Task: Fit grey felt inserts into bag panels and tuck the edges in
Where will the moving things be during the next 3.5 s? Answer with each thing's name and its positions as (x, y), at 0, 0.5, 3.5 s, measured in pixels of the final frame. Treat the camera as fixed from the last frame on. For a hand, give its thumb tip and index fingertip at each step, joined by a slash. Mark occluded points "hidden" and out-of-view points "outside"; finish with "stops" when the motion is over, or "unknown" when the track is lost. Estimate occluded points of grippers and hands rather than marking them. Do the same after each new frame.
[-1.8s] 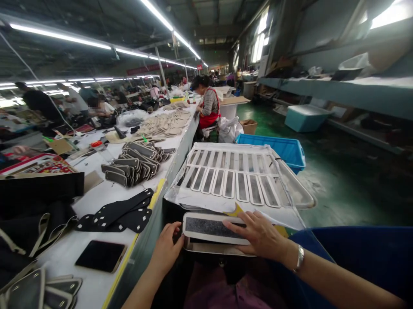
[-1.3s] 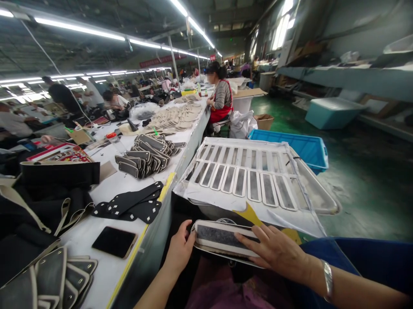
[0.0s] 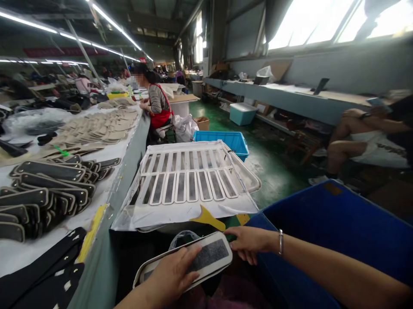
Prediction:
black handbag with cream trim: (190, 271) (190, 272) (191, 280)
left hand: (193, 273)/(201, 247) (202, 271)/(209, 254) (131, 297)/(139, 299)
right hand: (227, 244)/(221, 235) (232, 248)/(214, 239) (222, 231)/(224, 243)

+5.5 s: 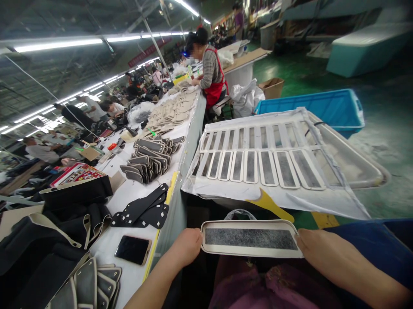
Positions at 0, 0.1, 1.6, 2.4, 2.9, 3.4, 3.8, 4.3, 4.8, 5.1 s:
grey felt insert with cream border: (250, 238) (250, 239) (253, 239) (249, 237) (242, 237) (239, 242) (241, 241) (239, 241) (237, 237) (244, 238)
black handbag with cream trim: (250, 250) (250, 251) (252, 252) (249, 248) (243, 249) (241, 253) (243, 252) (241, 251) (238, 247) (245, 249)
left hand: (205, 236)/(200, 246) (206, 236)/(200, 246) (203, 233)/(199, 243) (209, 233)/(200, 244) (209, 231)/(197, 243) (280, 265)/(291, 251) (283, 267)/(289, 250) (288, 276)/(289, 249) (292, 285)/(288, 246) (249, 272)/(250, 250)

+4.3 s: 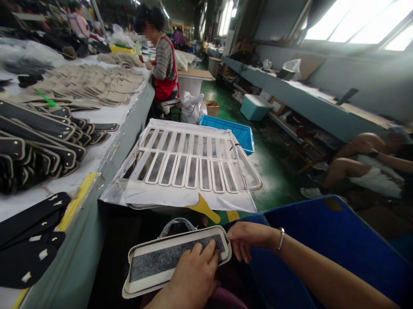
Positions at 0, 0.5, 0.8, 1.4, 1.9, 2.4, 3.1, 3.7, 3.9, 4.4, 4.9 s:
grey felt insert with cream border: (177, 257) (176, 253) (185, 256) (182, 255) (195, 257) (189, 265) (187, 258) (187, 258) (186, 257) (184, 254) (174, 250)
black handbag with cream trim: (178, 269) (176, 266) (184, 270) (183, 269) (195, 272) (192, 278) (188, 274) (186, 276) (186, 274) (184, 270) (174, 266)
left hand: (219, 280)/(220, 251) (222, 288)/(220, 249) (189, 306)/(192, 273) (135, 260)/(120, 269) (208, 238)/(217, 237) (218, 251)/(215, 239) (186, 245)/(198, 240) (177, 254)/(193, 237) (166, 252)/(185, 241) (151, 254)/(170, 245) (131, 255)/(150, 247)
right hand: (226, 239)/(233, 254) (219, 240)/(230, 246) (219, 242)/(232, 249) (219, 239)/(232, 248) (223, 231)/(216, 230) (225, 241)/(224, 244) (214, 235)/(211, 232) (192, 240)/(187, 243) (192, 239)/(185, 239) (172, 241)/(168, 245) (149, 242)/(149, 249)

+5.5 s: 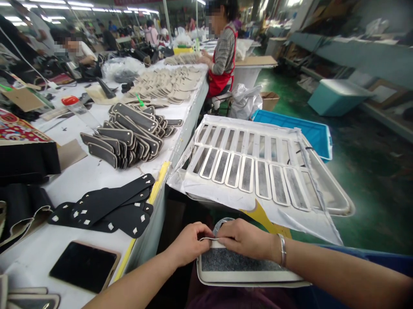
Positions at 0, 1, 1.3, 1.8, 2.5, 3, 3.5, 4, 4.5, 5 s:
grey felt insert with cream border: (248, 262) (255, 264) (249, 262) (258, 258) (253, 266) (254, 266) (255, 265) (256, 276) (249, 264) (251, 268)
black handbag with cream trim: (250, 278) (258, 280) (250, 278) (261, 272) (253, 279) (256, 282) (258, 286) (260, 301) (252, 287) (250, 293)
left hand: (209, 243)/(214, 241) (213, 255)/(219, 247) (209, 258)/(215, 247) (220, 261)/(220, 246) (281, 295)/(277, 270) (282, 288)/(288, 289) (279, 278)/(282, 279) (271, 288)/(268, 281) (256, 276)/(256, 281) (236, 298)/(236, 293)
right hand: (220, 242)/(219, 245) (225, 241)/(221, 250) (209, 243)/(206, 248) (265, 240)/(250, 240) (297, 248)/(279, 231) (318, 291)/(312, 291) (311, 279)/(302, 273) outside/(292, 286) (272, 305)/(261, 276) outside/(259, 277)

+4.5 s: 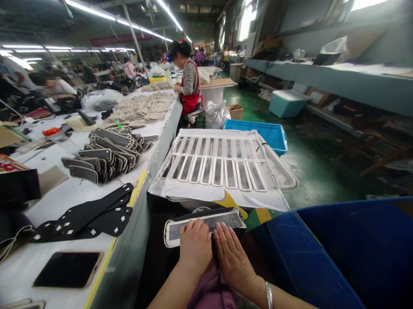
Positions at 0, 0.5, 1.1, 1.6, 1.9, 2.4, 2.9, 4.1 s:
black handbag with cream trim: (206, 241) (203, 244) (200, 241) (198, 242) (197, 242) (198, 240) (200, 241) (204, 238)
left hand: (207, 231)/(208, 236) (192, 248)/(192, 245) (186, 236)/(187, 240) (170, 240)/(172, 243) (170, 239)/(172, 242) (157, 247)/(161, 244) (163, 237)/(162, 236) (171, 228)/(168, 243)
right hand: (222, 252)/(214, 233) (219, 252)/(210, 233) (201, 250)/(193, 232) (197, 250)/(190, 231) (187, 249)/(181, 231) (178, 249)/(168, 230) (236, 219)/(235, 202) (196, 248)/(191, 223)

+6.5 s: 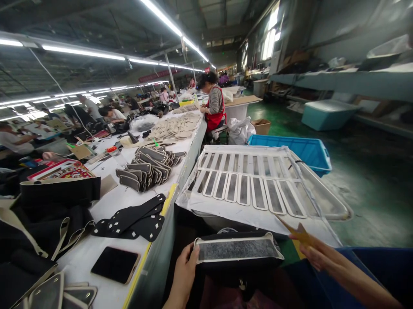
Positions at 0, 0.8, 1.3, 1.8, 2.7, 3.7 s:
yellow plastic scraper: (301, 235) (251, 268) (220, 288) stops
left hand: (198, 247)/(199, 246) (195, 244)/(189, 253) (194, 239)/(189, 253) (195, 240)/(189, 250) (198, 248)/(190, 251) (197, 244)/(190, 254)

